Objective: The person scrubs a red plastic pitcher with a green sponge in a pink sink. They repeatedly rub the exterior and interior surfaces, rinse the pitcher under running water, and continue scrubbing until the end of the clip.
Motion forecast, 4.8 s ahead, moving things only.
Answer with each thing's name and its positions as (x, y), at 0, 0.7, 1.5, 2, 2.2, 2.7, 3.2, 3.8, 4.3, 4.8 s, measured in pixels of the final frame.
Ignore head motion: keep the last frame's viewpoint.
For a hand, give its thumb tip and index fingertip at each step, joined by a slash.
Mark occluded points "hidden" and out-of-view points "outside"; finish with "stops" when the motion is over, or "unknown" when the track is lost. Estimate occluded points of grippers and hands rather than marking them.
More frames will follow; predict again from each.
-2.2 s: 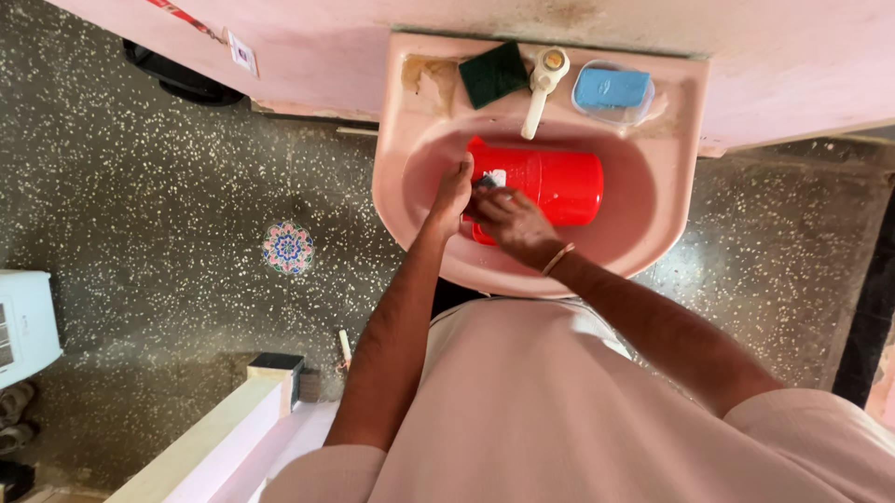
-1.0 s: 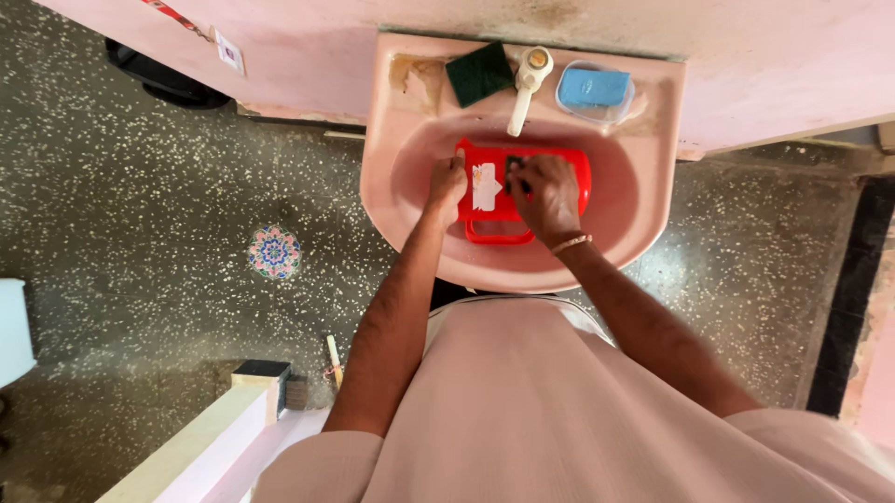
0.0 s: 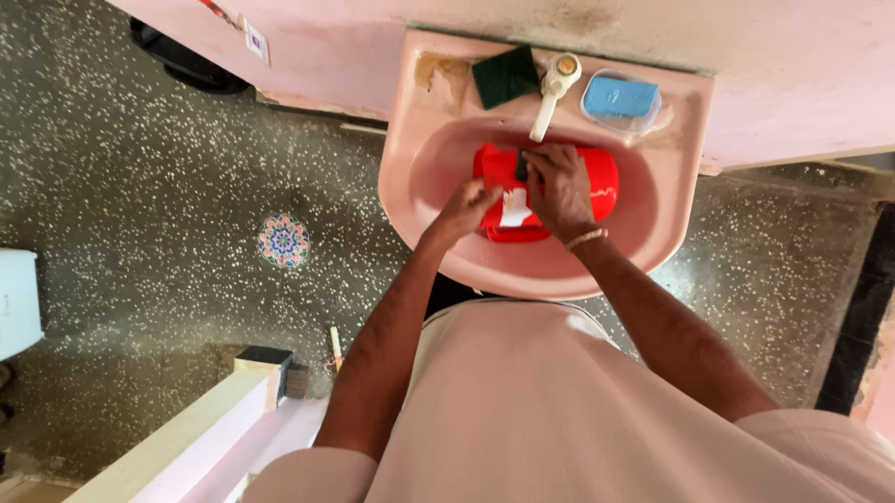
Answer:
red plastic pitcher: (543, 186) (552, 185) (560, 191) (558, 197) (554, 194) (553, 196) (556, 197) (550, 206) (526, 186) (528, 203)
small dark green scrub sponge: (524, 165) (500, 162) (510, 161) (503, 170) (501, 168) (505, 171) (501, 170) (507, 152) (539, 137) (503, 166)
left hand: (498, 191)/(500, 195) (503, 215)/(503, 203) (507, 221)/(506, 208) (509, 223)/(507, 213) (507, 224)/(503, 212) (507, 224)/(504, 210) (507, 220)/(508, 208) (505, 215)/(501, 199) (508, 193)/(502, 186) (518, 189)/(510, 185)
right hand: (528, 172)/(520, 158) (510, 183)/(506, 175) (514, 166)/(512, 165) (501, 169)/(504, 154) (497, 178)/(504, 161) (500, 178)/(502, 158) (502, 178)/(491, 167) (515, 151)/(506, 151) (546, 130)/(532, 123) (512, 171)/(501, 160)

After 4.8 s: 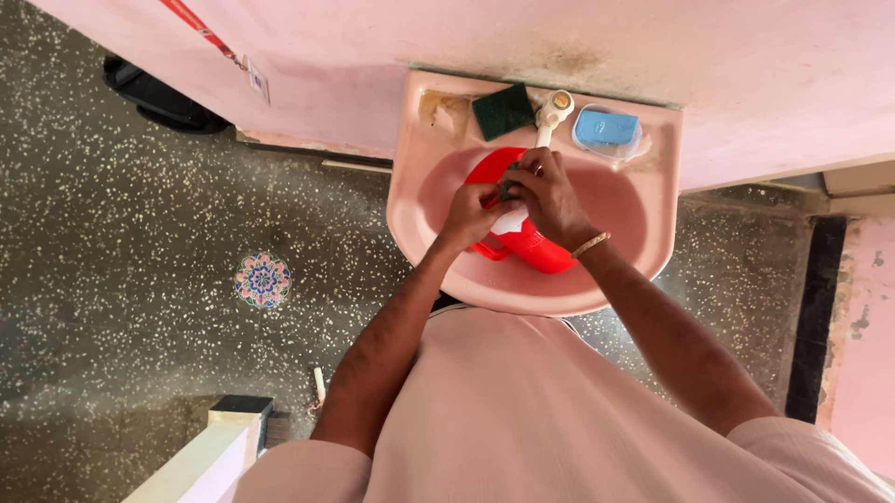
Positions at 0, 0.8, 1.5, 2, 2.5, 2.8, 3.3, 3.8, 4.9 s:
red plastic pitcher: (529, 218) (536, 198) (524, 221) (526, 212) (538, 204) (536, 202) (543, 213) (540, 206) (548, 220)
small dark green scrub sponge: (509, 183) (523, 191) (534, 197) (530, 210) (519, 194) (521, 177) (506, 199) (506, 188) (501, 200)
left hand: (519, 205)/(511, 202) (498, 226)/(496, 207) (485, 247)/(488, 233) (499, 196)/(498, 192) (497, 212)/(500, 203) (494, 211)/(497, 202) (496, 218)/(500, 206) (493, 220)/(497, 198) (498, 243)/(497, 230)
right hand: (517, 187)/(507, 178) (494, 223)/(484, 219) (535, 197)/(533, 186) (537, 224)/(533, 206) (532, 206)/(525, 183) (535, 197)/(526, 191) (520, 202)/(512, 185) (510, 209)/(503, 201) (510, 208)/(508, 202)

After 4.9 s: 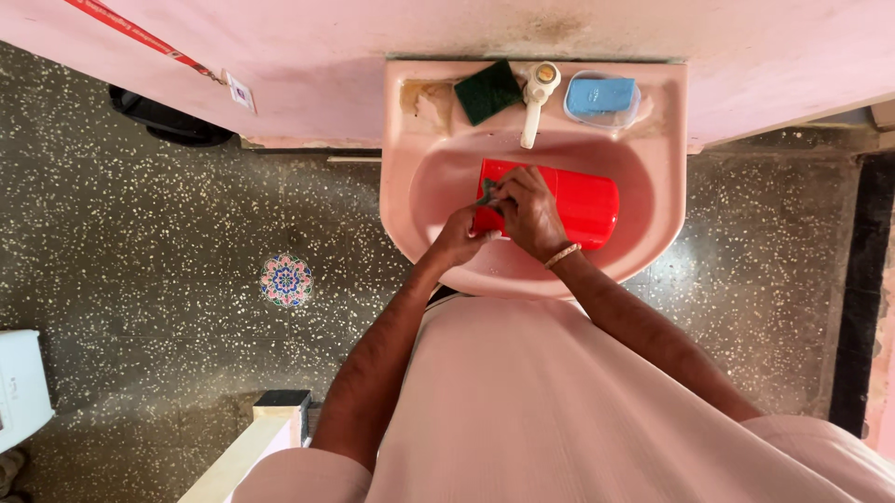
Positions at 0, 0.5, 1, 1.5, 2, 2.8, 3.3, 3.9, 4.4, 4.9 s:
red plastic pitcher: (548, 204) (529, 199) (536, 199) (535, 199) (533, 196) (533, 210) (534, 212) (531, 208) stops
small dark green scrub sponge: (491, 193) (486, 211) (471, 185) (474, 174) (467, 185) (472, 185) (469, 215) (469, 180) (468, 171) (458, 176)
left hand: (499, 234)/(496, 221) (500, 232)/(495, 210) (487, 225)/(481, 206) (491, 226)/(478, 214) (485, 225)/(480, 212) (488, 236)/(475, 228) (486, 235)/(481, 223) stops
right hand: (502, 200)/(499, 194) (496, 229)/(482, 206) (477, 185)/(477, 178) (482, 179)/(484, 177) (472, 187)/(479, 187) (476, 189)/(486, 188) (475, 204)/(479, 201) (477, 176)/(487, 178) (470, 172)/(479, 177) (460, 168)/(469, 170)

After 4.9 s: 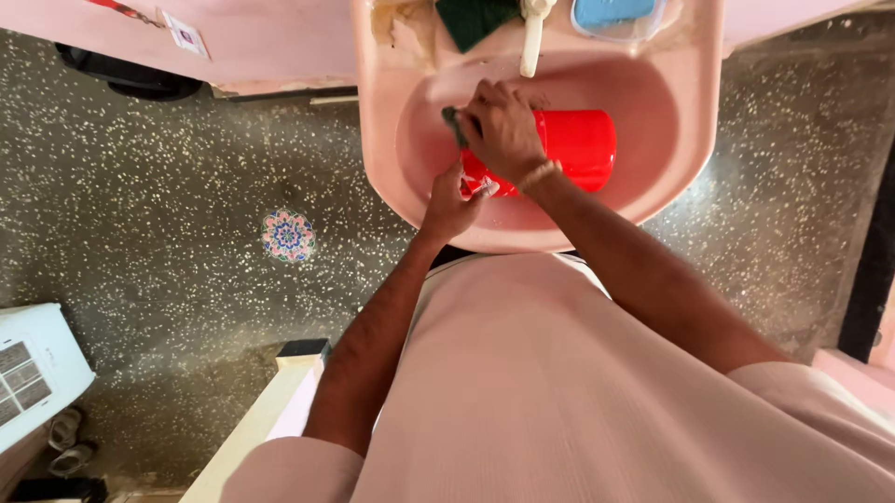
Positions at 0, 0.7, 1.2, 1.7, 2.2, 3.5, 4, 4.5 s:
small dark green scrub sponge: (456, 126) (483, 153) (474, 160) (488, 158) (510, 141) (475, 126) (471, 125) (477, 134)
left hand: (494, 189)/(482, 171) (498, 198)/(497, 187) (498, 199)/(492, 184) (490, 197)/(487, 188) (495, 207)/(491, 193) (496, 191)/(494, 188) (495, 191)/(488, 196) (499, 194)/(495, 188)
right hand: (458, 115)/(468, 117) (501, 172)/(492, 154) (504, 179)/(478, 154) (504, 178)/(494, 170) (510, 167)/(508, 155) (486, 140)/(475, 126) (480, 136)/(473, 122) (477, 142)/(473, 139)

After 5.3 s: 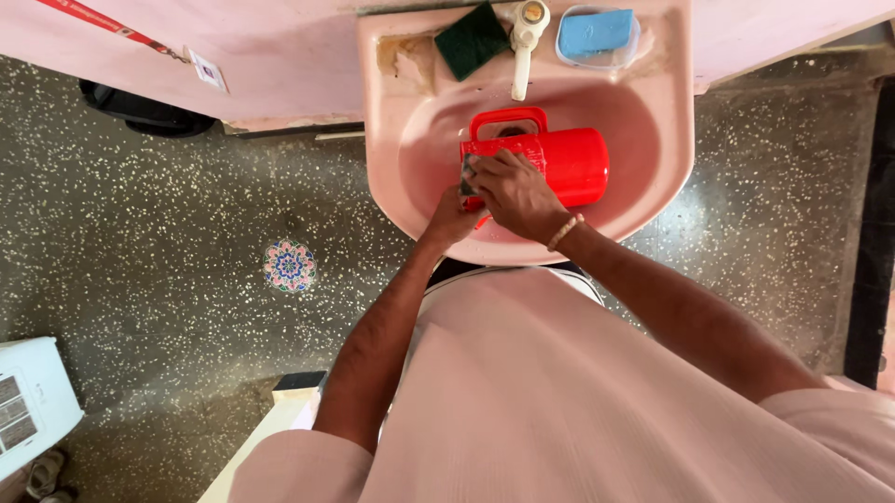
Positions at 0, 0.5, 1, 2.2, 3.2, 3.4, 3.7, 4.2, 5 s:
red plastic pitcher: (534, 168) (530, 165) (519, 162) (504, 162) (516, 163) (512, 162) (505, 162) stops
small dark green scrub sponge: (470, 175) (479, 161) (517, 167) (506, 150) (517, 173) (515, 176) (513, 170) (506, 170) (519, 152)
left hand: (494, 205)/(490, 201) (497, 204)/(493, 200) (510, 200)/(510, 187) (508, 202)/(514, 197) (469, 155)/(492, 152) (463, 153)/(486, 157) (454, 147)/(477, 152) (459, 145)/(482, 156) (450, 135)/(465, 158)
right hand: (480, 193)/(472, 180) (484, 182)/(477, 171) (506, 181)/(509, 147) (496, 167)/(491, 139) (504, 177)/(499, 158) (504, 188)/(499, 166) (513, 181)/(509, 158) (496, 173)/(496, 157) (524, 147)/(523, 137)

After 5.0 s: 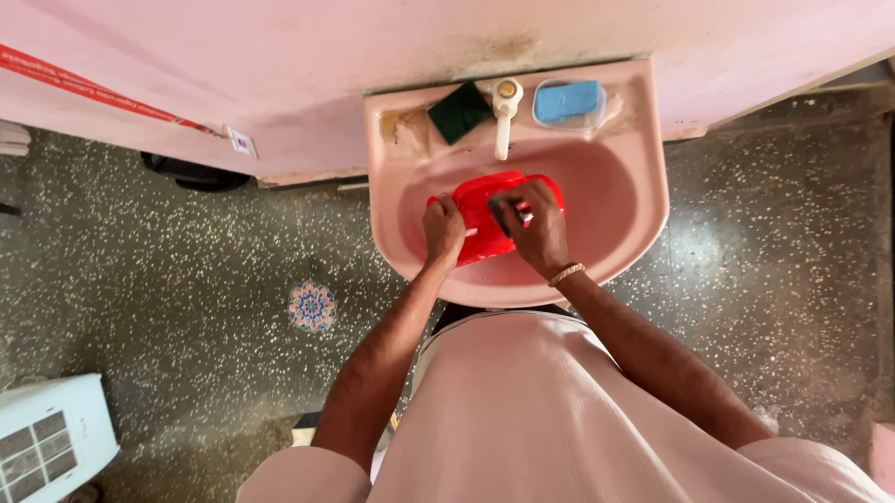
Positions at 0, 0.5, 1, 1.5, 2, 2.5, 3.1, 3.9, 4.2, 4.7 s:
red plastic pitcher: (492, 217) (492, 221) (501, 221) (501, 220) (508, 218) (506, 221) (511, 218) (516, 204) stops
small dark green scrub sponge: (501, 211) (511, 193) (473, 200) (474, 202) (473, 199) (465, 213) (468, 220) (460, 227) (456, 230) (490, 208)
right hand: (505, 206)/(503, 198) (514, 200)/(520, 184) (480, 201)/(483, 194) (488, 197)/(501, 201) (475, 201)/(486, 199) (471, 224)/(461, 206) (475, 223)/(468, 212) (459, 234)/(457, 211) (464, 239)/(456, 218) (504, 224)/(498, 207)

